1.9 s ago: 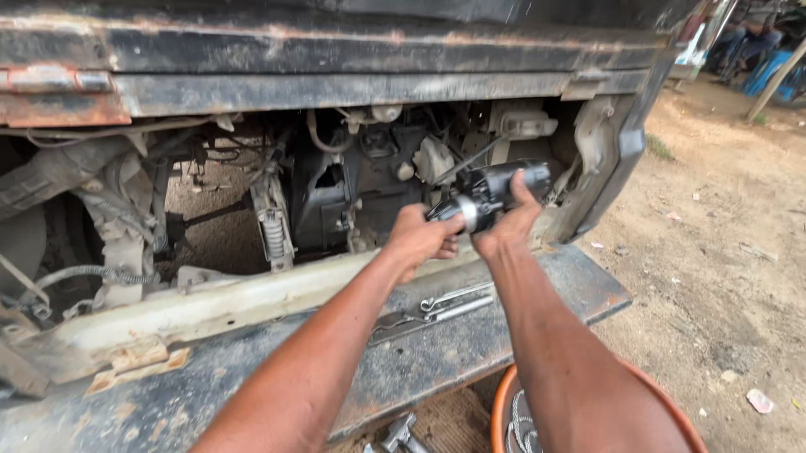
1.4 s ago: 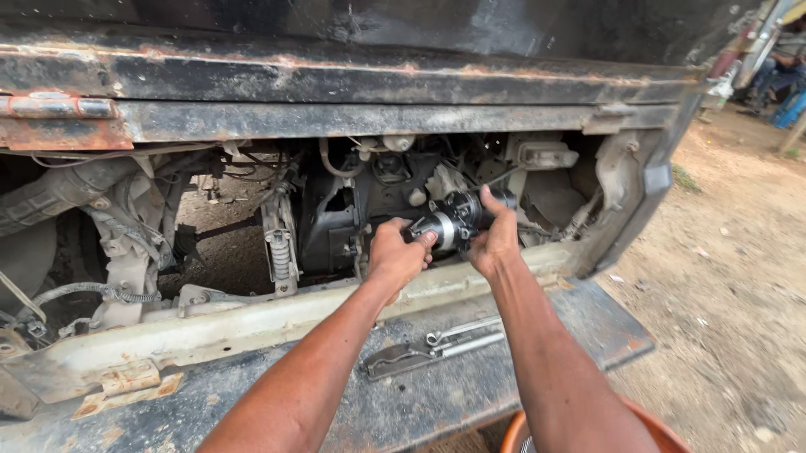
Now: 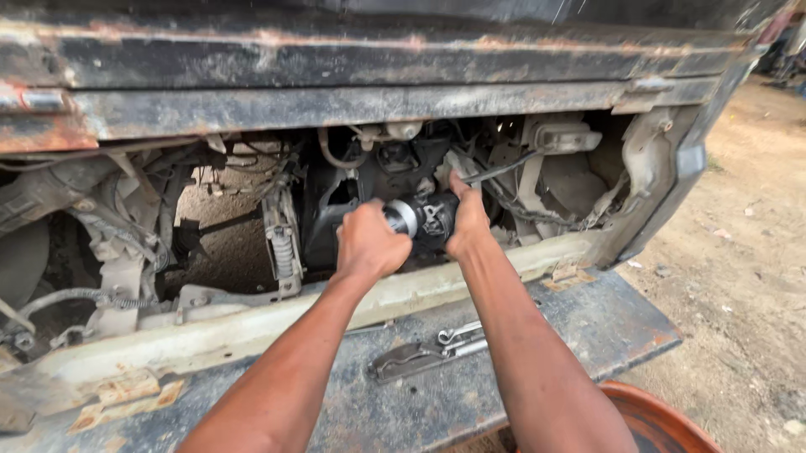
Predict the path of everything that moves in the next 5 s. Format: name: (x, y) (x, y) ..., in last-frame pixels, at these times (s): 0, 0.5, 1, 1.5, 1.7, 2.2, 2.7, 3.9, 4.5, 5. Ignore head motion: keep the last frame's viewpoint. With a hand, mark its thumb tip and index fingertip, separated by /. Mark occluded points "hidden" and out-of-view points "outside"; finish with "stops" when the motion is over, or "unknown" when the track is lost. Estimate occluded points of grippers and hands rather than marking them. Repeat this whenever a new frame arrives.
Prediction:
black and silver starter motor: (428, 220) (430, 219) (443, 236) (419, 231) (415, 231) (416, 233) (418, 236) (416, 237) stops
left hand: (393, 242)/(388, 223) (397, 252)/(387, 221) (334, 261)/(327, 255) (335, 255)/(327, 250) (336, 254)/(328, 247) (336, 257)/(332, 252) (336, 258)/(334, 251) (343, 258)/(336, 251) (344, 258)/(336, 258) (346, 260)/(336, 260)
right hand: (458, 170)/(442, 183) (442, 185)/(465, 204) (457, 203)/(501, 220) (442, 208)/(463, 222) (438, 210)/(452, 221) (440, 210)/(443, 211) (444, 219)/(446, 220) (431, 213)/(444, 230) (420, 208)/(426, 224) (414, 219)/(439, 233)

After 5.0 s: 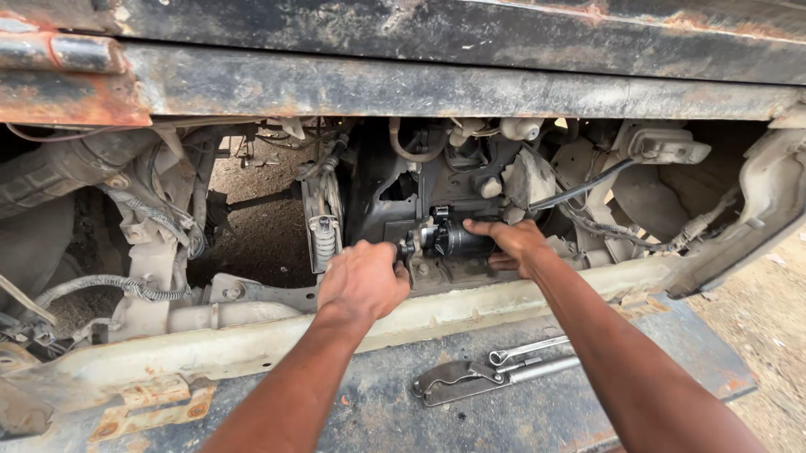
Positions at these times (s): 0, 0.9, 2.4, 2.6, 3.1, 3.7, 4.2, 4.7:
left hand: (400, 270)/(386, 268) (402, 267)/(383, 277) (401, 274)/(380, 286) (401, 273)/(380, 285) (406, 273)/(385, 285) (408, 272)/(386, 286) stops
right hand: (468, 222)/(490, 238) (483, 260)/(473, 213) (483, 253)/(475, 223) (485, 252)/(483, 228) (493, 253)/(496, 240) (485, 263)/(485, 209) (494, 251)/(493, 232) (492, 251)/(490, 235)

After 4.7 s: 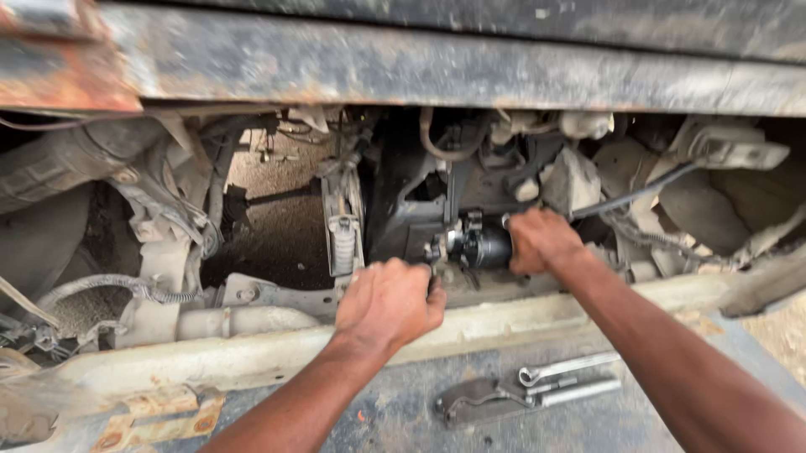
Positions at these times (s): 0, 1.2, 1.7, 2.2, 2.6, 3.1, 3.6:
left hand: (436, 285)/(412, 298) (470, 239)/(430, 160) (468, 229)/(426, 158) stops
right hand: (520, 256)/(518, 238) (518, 266)/(527, 221) (509, 240)/(529, 229) (507, 239)/(517, 218) (506, 243)/(518, 220) stops

